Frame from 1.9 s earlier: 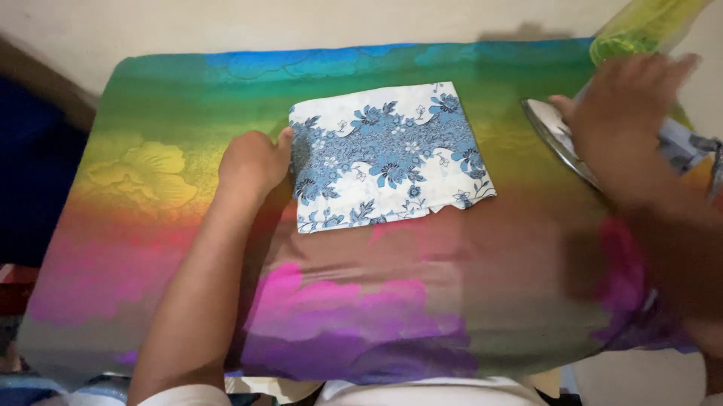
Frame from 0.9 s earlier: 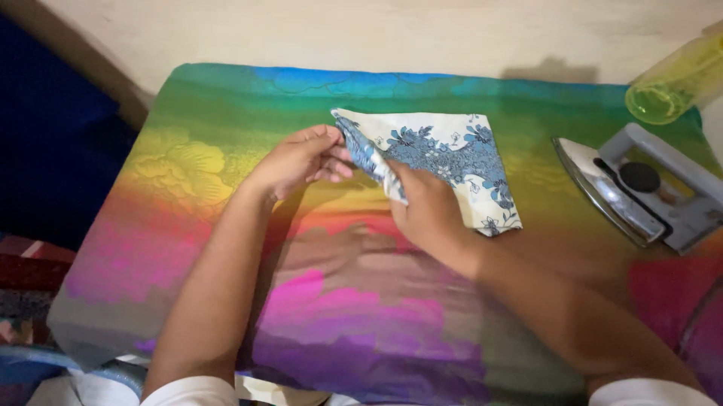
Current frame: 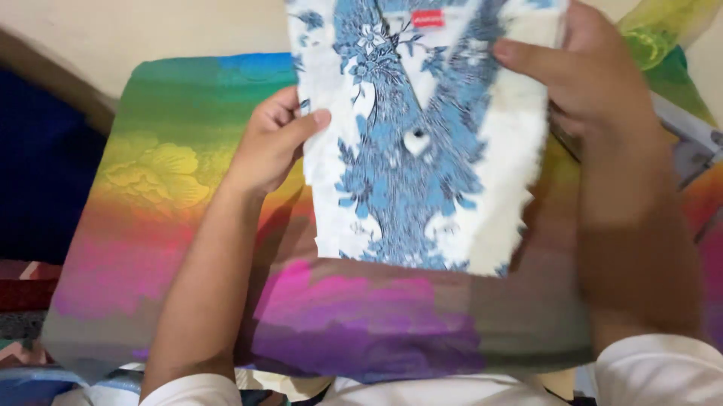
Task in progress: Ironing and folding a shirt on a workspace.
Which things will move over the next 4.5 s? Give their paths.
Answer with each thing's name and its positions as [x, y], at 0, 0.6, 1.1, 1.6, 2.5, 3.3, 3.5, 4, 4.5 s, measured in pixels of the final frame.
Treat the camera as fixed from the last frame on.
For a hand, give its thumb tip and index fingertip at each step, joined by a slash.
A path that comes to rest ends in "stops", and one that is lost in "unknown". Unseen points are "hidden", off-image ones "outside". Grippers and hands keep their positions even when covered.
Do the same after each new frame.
white and blue floral shirt: [418, 130] [407, 166] [404, 175] stops
gray clothes iron: [678, 147] [620, 137] [591, 106] [426, 125] [423, 103] [513, 88] [511, 89] [521, 125] [537, 139]
left hand: [327, 118]/[331, 96] [362, 192]/[325, 148] [370, 176]/[333, 120] [442, 278]/[468, 224] [438, 279]/[464, 228] [443, 241]/[462, 212] [480, 251]/[458, 238] [427, 176]/[406, 125] [422, 188]/[415, 172]
right hand: [496, 51]/[514, 20] [585, 107]/[626, 78] [562, 54]/[618, 86] [380, 133]/[414, 101] [373, 87]/[418, 84] [463, 57]/[520, 51] [461, 58]/[515, 49] [472, 103]/[517, 90] [502, 148]/[539, 120]

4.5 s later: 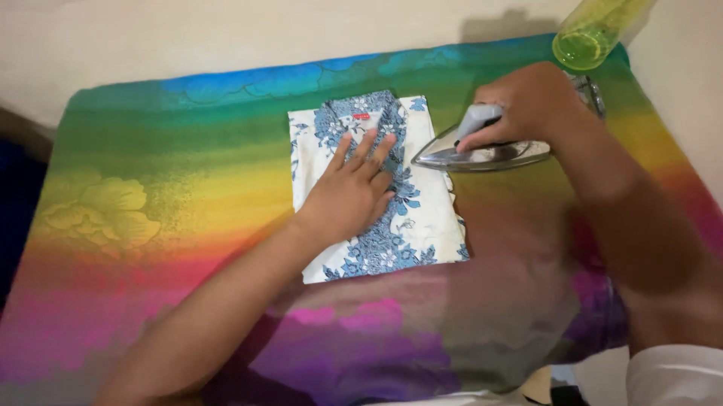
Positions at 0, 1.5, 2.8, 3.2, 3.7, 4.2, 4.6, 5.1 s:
gray clothes iron: [495, 141] [473, 179] [460, 190] [462, 192] [444, 212] [426, 238] [390, 209] [367, 188]
left hand: [392, 194]/[383, 179] [388, 176]/[395, 168] [312, 157]/[309, 129] [314, 169]/[316, 138] [324, 189]/[322, 187] [327, 180]/[350, 145] [331, 178]/[334, 142] [316, 162]/[315, 128]
right hand: [464, 151]/[495, 122] [445, 187]/[479, 157] [451, 217]/[463, 180] [461, 211]/[453, 168] [437, 215]/[445, 187] [395, 221]/[423, 202] [347, 161]/[374, 155] [340, 140]/[359, 146]

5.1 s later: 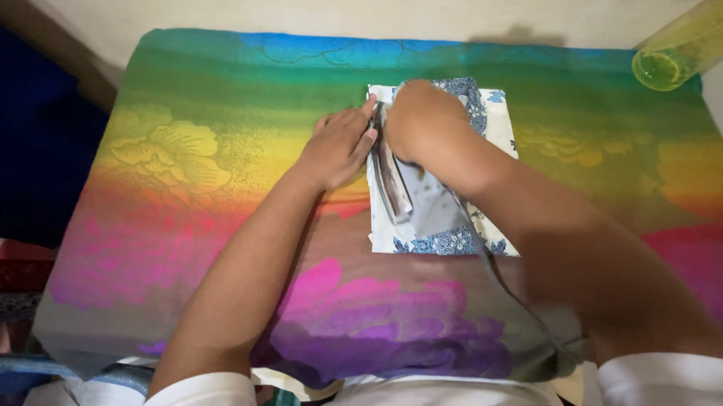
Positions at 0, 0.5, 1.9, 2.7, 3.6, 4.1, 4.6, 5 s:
gray clothes iron: [420, 167] [421, 170] [615, 260] [601, 111] [538, 96] [506, 84] [500, 71] [515, 66]
left hand: [372, 134]/[374, 100] [365, 120]/[373, 103] [422, 155]/[405, 154] [488, 280]/[518, 239] [485, 282]/[513, 242] stops
right hand: [402, 114]/[418, 123] [404, 126]/[417, 127] [565, 230]/[590, 231] [522, 91]/[543, 83] [446, 114]/[475, 95] [422, 113]/[474, 93] [418, 84]/[464, 70] [446, 45]/[494, 51]

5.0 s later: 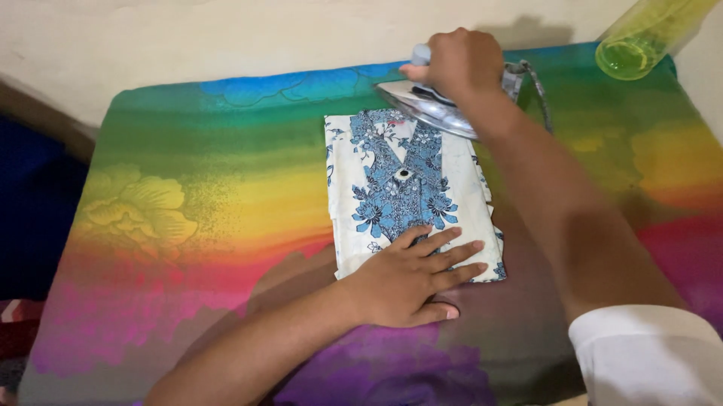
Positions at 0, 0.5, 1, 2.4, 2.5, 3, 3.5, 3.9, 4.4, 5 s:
white and blue floral shirt: [410, 196] [410, 196] [410, 196] [400, 201] [400, 199] [397, 199] [399, 197] [392, 193] stops
gray clothes iron: [448, 99] [514, 89] [543, 97] stops
left hand: [458, 314]/[483, 268] [460, 313]/[485, 264] [386, 214]/[400, 214] [370, 119]/[387, 123] [367, 120]/[385, 126] [355, 101]/[368, 97] [348, 84]/[321, 67] [331, 123]/[304, 152] [330, 130]/[321, 133] [327, 130]/[316, 134]
right hand: [400, 71]/[447, 72] [466, 63]/[518, 57] [423, 92]/[442, 83] [407, 106]/[398, 102] [403, 109]/[395, 104] [396, 119]/[388, 121] [466, 80]/[435, 59] [441, 110]/[462, 132] [444, 125]/[454, 123] [445, 135]/[452, 132]

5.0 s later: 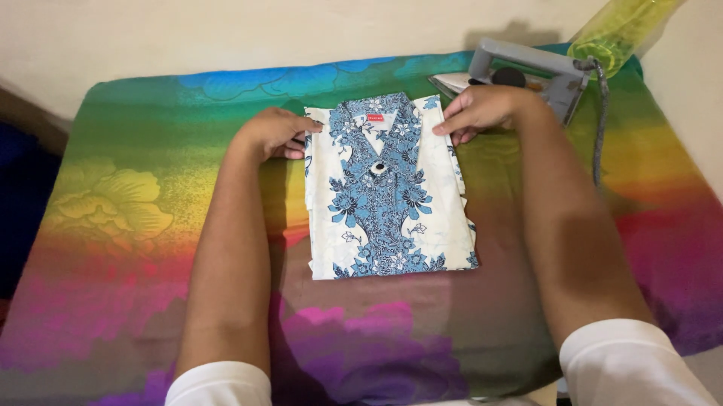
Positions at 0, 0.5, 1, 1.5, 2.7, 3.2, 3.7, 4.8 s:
white and blue floral shirt: [385, 186] [389, 191] [382, 163] [380, 157] stops
gray clothes iron: [512, 86] [512, 86] [512, 86] [507, 87] [480, 105] [475, 109] [478, 119] [458, 124]
left hand: [322, 128]/[312, 132] [341, 147]/[317, 147] [306, 112]/[292, 105] [375, 91]/[360, 62] [402, 137]/[397, 108] [387, 125]/[378, 98] [381, 113]/[380, 99] [378, 135]/[380, 89]
right hand: [436, 134]/[441, 133] [439, 151]/[439, 140] [448, 74]/[451, 73] [458, 56]/[499, 43] [420, 72]/[468, 92] [415, 83]/[468, 87] [427, 99]/[457, 71] [418, 108]/[463, 100]

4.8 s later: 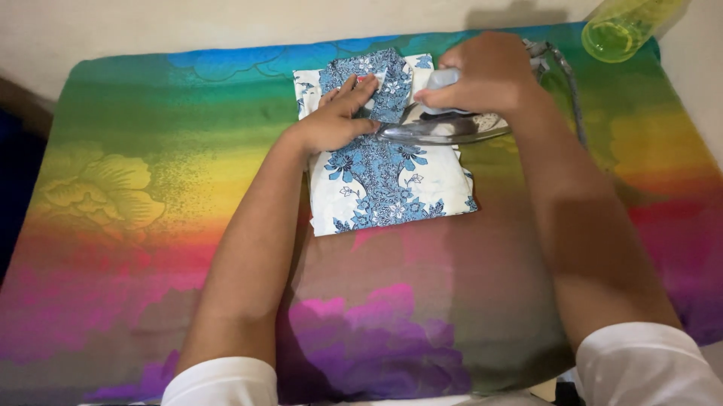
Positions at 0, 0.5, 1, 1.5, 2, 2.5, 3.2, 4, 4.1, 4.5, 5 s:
gray clothes iron: [458, 113] [451, 135] [489, 97] [473, 93] [462, 115] [415, 146] [414, 179] [396, 173] [389, 174] [379, 164] [358, 144]
left hand: [376, 126]/[378, 78] [377, 138]/[375, 87] [388, 129]/[388, 80] [385, 112]/[393, 87] [371, 100]/[385, 102] [369, 116]/[373, 92] [332, 114]/[344, 79] [320, 93]/[326, 91] [321, 100]/[321, 101] [316, 101]/[321, 101] [313, 96]/[321, 104]
right hand: [416, 98]/[462, 90] [417, 137]/[458, 117] [436, 76]/[475, 79] [427, 66]/[470, 69] [420, 102]/[459, 97] [367, 136]/[416, 122] [371, 155]/[394, 132] [380, 134]/[356, 113] [374, 131]/[351, 109] [353, 112]/[354, 106] [354, 112]/[329, 75]

